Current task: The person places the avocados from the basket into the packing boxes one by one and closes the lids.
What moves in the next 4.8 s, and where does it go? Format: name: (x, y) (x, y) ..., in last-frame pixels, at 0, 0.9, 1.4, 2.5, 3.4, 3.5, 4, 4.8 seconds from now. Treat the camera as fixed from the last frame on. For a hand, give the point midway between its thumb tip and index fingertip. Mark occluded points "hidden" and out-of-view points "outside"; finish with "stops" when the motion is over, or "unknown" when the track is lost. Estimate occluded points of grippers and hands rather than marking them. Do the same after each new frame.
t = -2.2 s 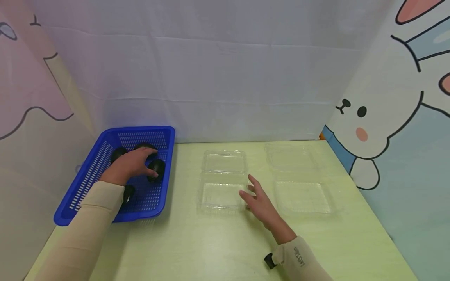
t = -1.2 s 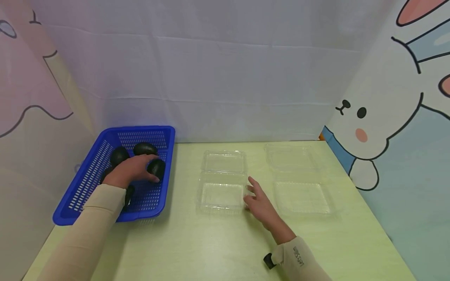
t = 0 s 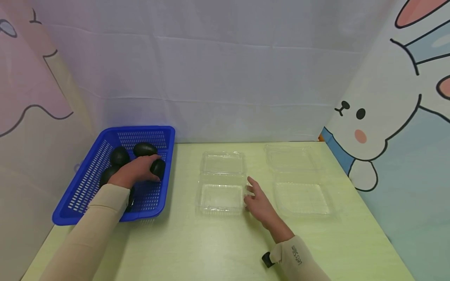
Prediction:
dark green avocado: (157, 169) (153, 168) (148, 159) (161, 148) (182, 158) (185, 160) (193, 166) (204, 176)
left hand: (160, 168) (154, 168) (149, 160) (163, 147) (184, 157) (186, 159) (194, 167) (205, 176)

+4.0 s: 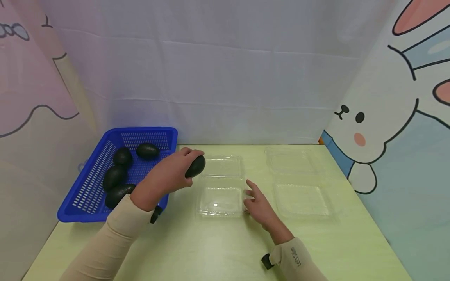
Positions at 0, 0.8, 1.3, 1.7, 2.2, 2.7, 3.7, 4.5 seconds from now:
dark green avocado: (195, 166) (206, 176) (210, 183) (212, 186) (214, 188) (213, 189) (213, 190) (211, 199)
left hand: (196, 167) (207, 177) (211, 184) (212, 187) (214, 190) (214, 190) (211, 189) (209, 184)

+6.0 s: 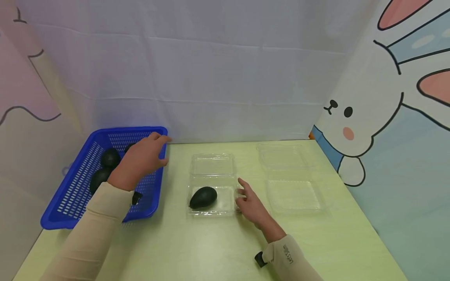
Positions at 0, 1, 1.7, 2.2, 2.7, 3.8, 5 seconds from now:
dark green avocado: (129, 148) (129, 148) (129, 148) (129, 148) (143, 150) stops
left hand: (167, 151) (154, 142) (147, 146) (141, 148) (140, 150) (139, 156) (136, 151)

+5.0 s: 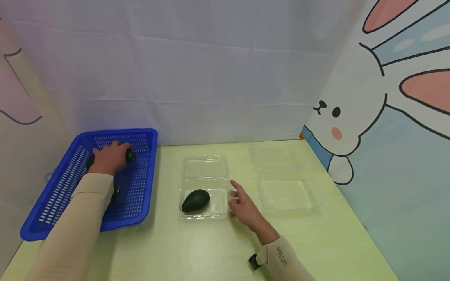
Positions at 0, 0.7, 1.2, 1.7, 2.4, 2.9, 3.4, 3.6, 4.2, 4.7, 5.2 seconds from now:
dark green avocado: (129, 156) (127, 145) (129, 141) (137, 136) (156, 133) (169, 139) (185, 155) (192, 161) (202, 173) (209, 188) (212, 191)
left hand: (126, 154) (126, 142) (129, 138) (137, 134) (157, 134) (171, 141) (185, 157) (192, 163) (202, 174) (206, 187) (209, 188)

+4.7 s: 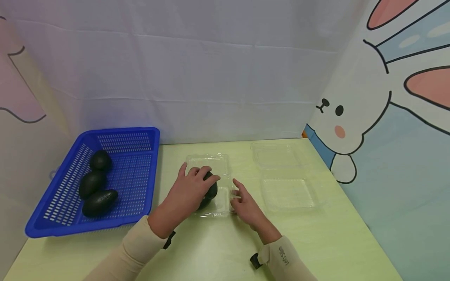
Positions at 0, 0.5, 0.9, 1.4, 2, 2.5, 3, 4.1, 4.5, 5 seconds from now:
dark green avocado: (210, 186) (213, 189) (215, 189) stops
left hand: (207, 185) (210, 186) (213, 186) (215, 186) (212, 186) (210, 188) (206, 183) (190, 169) stops
right hand: (231, 190) (231, 190) (231, 189) (231, 189) (230, 190) (230, 190) (231, 189) (231, 168) stops

